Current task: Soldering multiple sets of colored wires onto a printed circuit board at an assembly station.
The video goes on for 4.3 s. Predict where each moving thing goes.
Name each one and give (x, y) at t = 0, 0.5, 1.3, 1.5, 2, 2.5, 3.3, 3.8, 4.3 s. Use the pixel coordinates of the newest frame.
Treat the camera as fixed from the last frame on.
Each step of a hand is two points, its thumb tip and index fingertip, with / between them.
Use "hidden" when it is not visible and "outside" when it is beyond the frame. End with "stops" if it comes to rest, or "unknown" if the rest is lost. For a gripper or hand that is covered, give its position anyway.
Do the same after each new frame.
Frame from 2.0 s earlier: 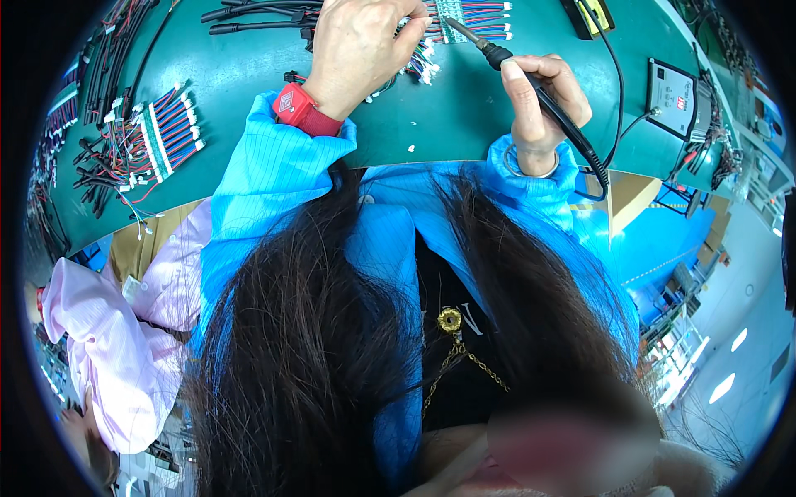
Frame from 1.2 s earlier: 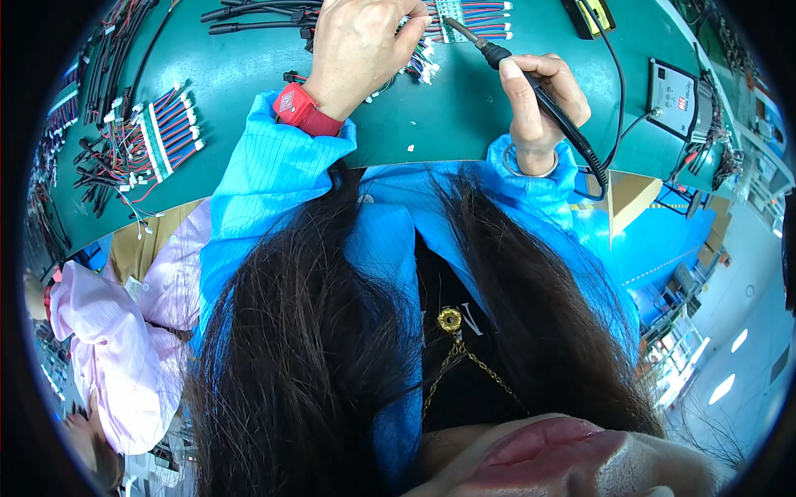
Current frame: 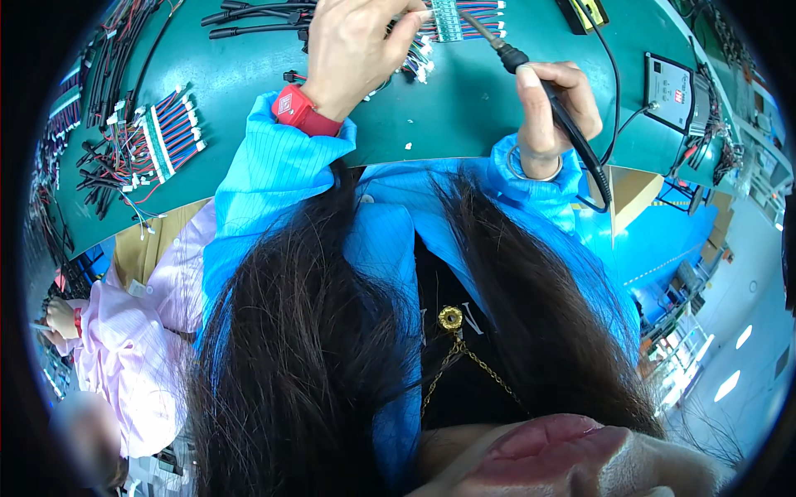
black soldering iron: (530, 76) (516, 93) (545, 77) (536, 74) (521, 74) (520, 76) (507, 72) stops
thin silver solder wire: (429, 10) (485, 97) (415, 27) (420, 27) stops
left hand: (424, 12)/(417, 8) (466, 102)/(472, 97) (410, 32)/(411, 26) (413, 29)/(412, 21) (412, 27)/(412, 22) (413, 30)/(409, 23) stops
right hand: (518, 67)/(529, 67) (483, 97)/(493, 78) (541, 74)/(547, 64) (538, 67)/(538, 62) (518, 64)/(519, 65) (518, 67)/(518, 66) (505, 61)/(505, 60) stops

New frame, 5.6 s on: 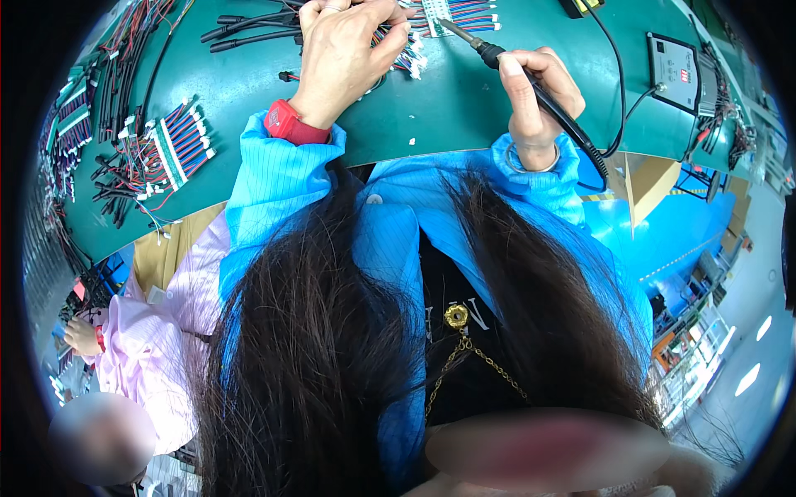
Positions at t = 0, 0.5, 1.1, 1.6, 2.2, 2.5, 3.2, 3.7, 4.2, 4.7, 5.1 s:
black soldering iron: (511, 68) (509, 71) (506, 69) (504, 69) (502, 68) (502, 68) (538, 75) (525, 120) (528, 123) (523, 41) (533, 21)
thin silver solder wire: (415, 20) (414, 23) (415, 21) (416, 21) (415, 21) (415, 20) (411, 30) (508, 130) (499, 127) outside outside
left hand: (407, 27)/(399, 22) (407, 28)/(399, 24) (408, 25)/(400, 20) (408, 24)/(399, 21) (408, 25)/(401, 20) (411, 23)/(402, 21) (412, 44)/(410, 41) (497, 134)/(498, 129) (478, 131)/(485, 122) (405, 41)/(403, 35) (402, 19)/(397, 17)
right hand: (502, 60)/(506, 60) (500, 62)/(504, 62) (497, 57)/(500, 57) (493, 57)/(500, 56) (490, 57)/(496, 56) (490, 57)/(496, 57) (522, 63)/(532, 51) (499, 128)/(507, 111) (513, 127)/(517, 120) (551, 40)/(530, 26) (560, 22)/(542, 5)

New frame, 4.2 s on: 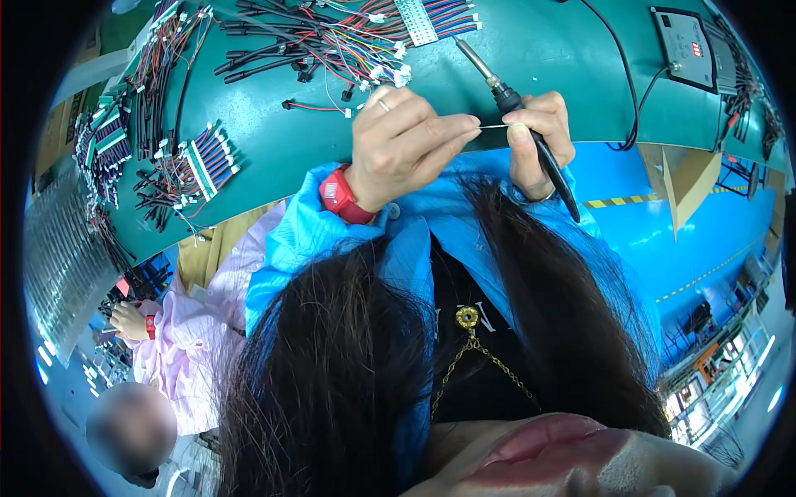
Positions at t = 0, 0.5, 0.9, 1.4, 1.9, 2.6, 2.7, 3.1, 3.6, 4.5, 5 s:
black soldering iron: (519, 119) (497, 35) (503, 12) (496, 45) (485, 47) (484, 44) (484, 44) (476, 48) (487, 52) (481, 52) (480, 52)
thin silver solder wire: (486, 127) (289, 28) (277, 35) (285, 40) (388, 33) stops
left hand: (466, 133)/(467, 123) (388, 56)/(385, 51) (380, 36)/(375, 35) (375, 36)/(369, 35) (375, 38)/(369, 38) (378, 35)/(373, 33) (380, 34)/(375, 33) stops
right hand: (504, 125)/(506, 118) (526, 28)/(500, 18) (529, 7)/outside (494, 32)/(488, 33) (477, 37)/(472, 35) (477, 35)/(473, 34) (476, 37)/(473, 34) (467, 44)/(469, 40) (476, 44)/(479, 42) (471, 45)/(471, 42) (468, 46)/(470, 42)

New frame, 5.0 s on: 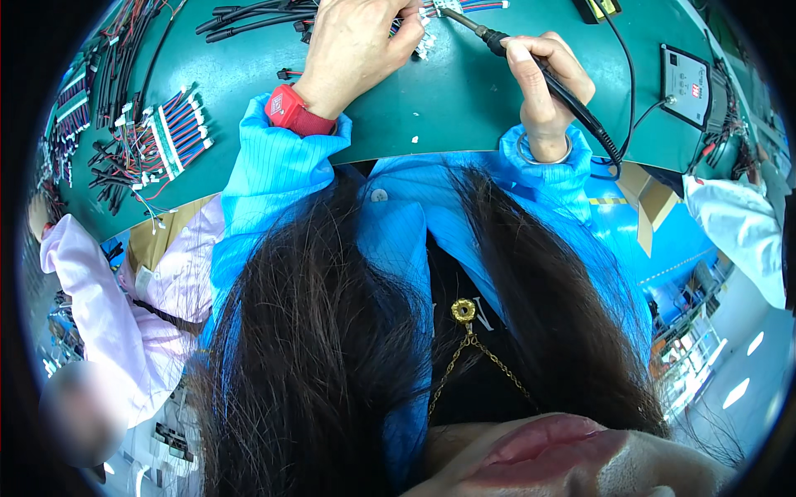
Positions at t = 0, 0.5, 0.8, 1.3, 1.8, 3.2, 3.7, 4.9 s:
black soldering iron: (516, 56) (525, 60) (524, 64) (518, 59) (516, 58) (517, 62) (529, 68) (516, 64)
right hand: (506, 47)/(509, 43) (516, 51)/(517, 48) (518, 53)/(518, 52) (511, 51)/(510, 48) (507, 50)/(508, 48) (507, 50)/(507, 46) (519, 58)/(519, 52) (509, 53)/(507, 48)

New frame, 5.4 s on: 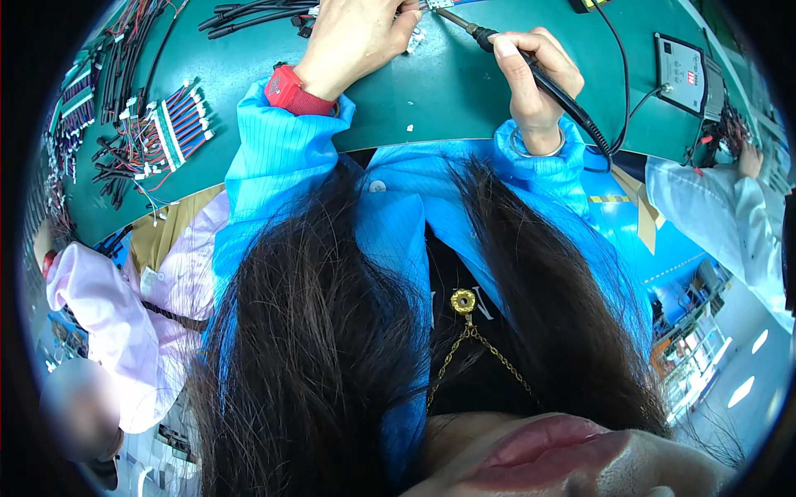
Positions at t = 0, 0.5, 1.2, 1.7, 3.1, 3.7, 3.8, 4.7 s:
black soldering iron: (505, 52) (504, 52) (541, 59) (649, 22) outside stops
green circuit board strip with colored wires: (439, 2) (439, 2) (439, 2) (439, 2) outside outside outside outside
right hand: (498, 42)/(496, 37) (494, 42)/(495, 37) (531, 46)/(532, 44) (650, 15)/(647, 10) (525, 18)/(493, 32) outside/(490, 6) outside/(495, 5) outside/(500, 2)

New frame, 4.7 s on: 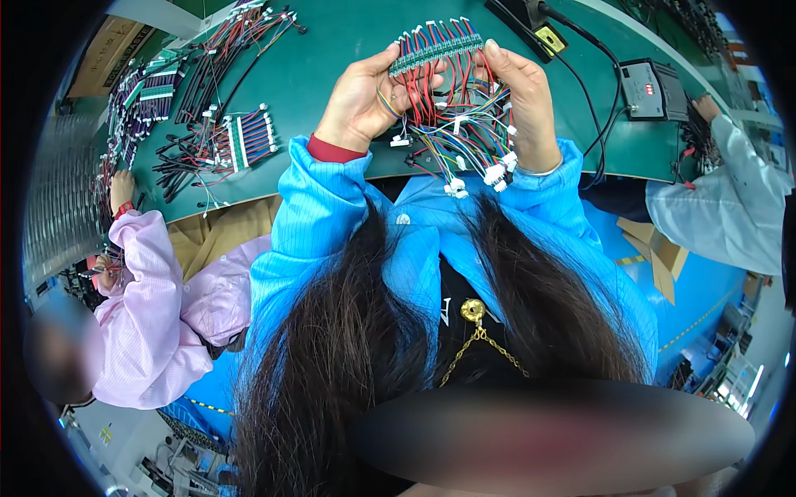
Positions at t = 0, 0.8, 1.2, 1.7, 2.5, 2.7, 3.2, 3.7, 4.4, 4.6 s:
green circuit board strip with colored wires: (435, 53) (435, 53) (438, 50) (451, 52) (452, 53) (451, 53) (447, 53) (430, 43) (430, 27) (448, 30)
left hand: (387, 42)/(426, 47) (380, 40)/(426, 42) (383, 36)/(426, 41) (386, 34)/(421, 31) (380, 38)/(416, 35) (386, 37)/(423, 35) (379, 36)/(417, 40) (367, 29)/(407, 28) (425, 41)/(422, 25) (440, 53)/(436, 42)
right hand: (491, 45)/(472, 54) (491, 46)/(469, 54) (497, 50)/(474, 52) (493, 67)/(491, 53) (491, 70)/(489, 57) (492, 71)/(492, 56) (488, 70)/(486, 60) (475, 51)/(470, 40) (477, 33)/(468, 38) (486, 47)/(476, 50)

